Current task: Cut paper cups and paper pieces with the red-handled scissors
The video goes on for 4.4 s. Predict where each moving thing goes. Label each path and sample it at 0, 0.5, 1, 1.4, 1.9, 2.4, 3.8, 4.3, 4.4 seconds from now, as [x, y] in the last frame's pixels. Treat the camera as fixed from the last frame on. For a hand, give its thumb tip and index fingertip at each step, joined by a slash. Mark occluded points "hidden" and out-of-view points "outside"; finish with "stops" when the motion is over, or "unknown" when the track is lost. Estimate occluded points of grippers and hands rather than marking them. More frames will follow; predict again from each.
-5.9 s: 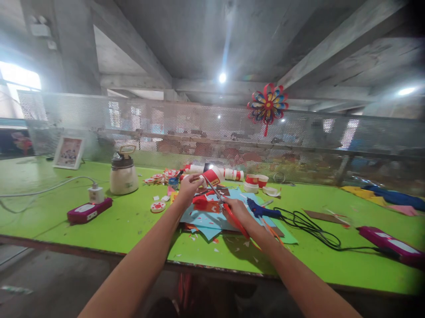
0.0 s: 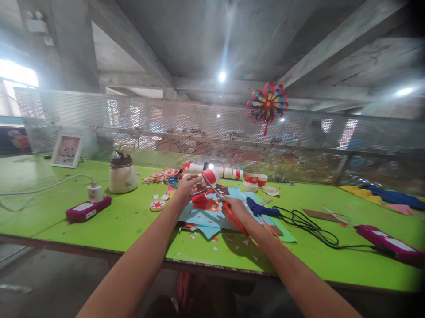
red and white paper cup: [208, 178] hidden hidden hidden [208, 177] [209, 176] [198, 175] stops

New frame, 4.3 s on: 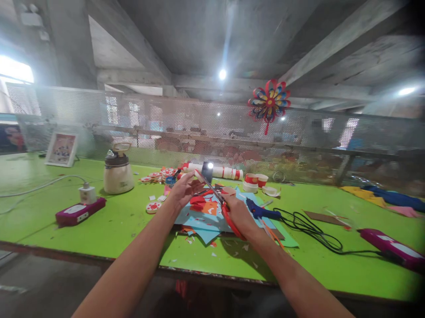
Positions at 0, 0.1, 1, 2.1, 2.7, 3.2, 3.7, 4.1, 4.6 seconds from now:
red-handled scissors: [224, 207] [224, 206] [236, 204] [234, 215] [233, 217] [233, 220] stops
red and white paper cup: [198, 178] [198, 178] [206, 174] [209, 176] [207, 176] stops
left hand: [196, 172]/[197, 173] [196, 172]/[197, 172] [206, 172]/[205, 166] [211, 176]/[209, 171] [209, 177]/[207, 172] stops
right hand: [218, 204]/[217, 197] [218, 203]/[218, 196] [222, 201]/[226, 204] [222, 212]/[224, 206] [223, 214]/[226, 204] [231, 217]/[226, 206] [236, 219]/[227, 206] stops

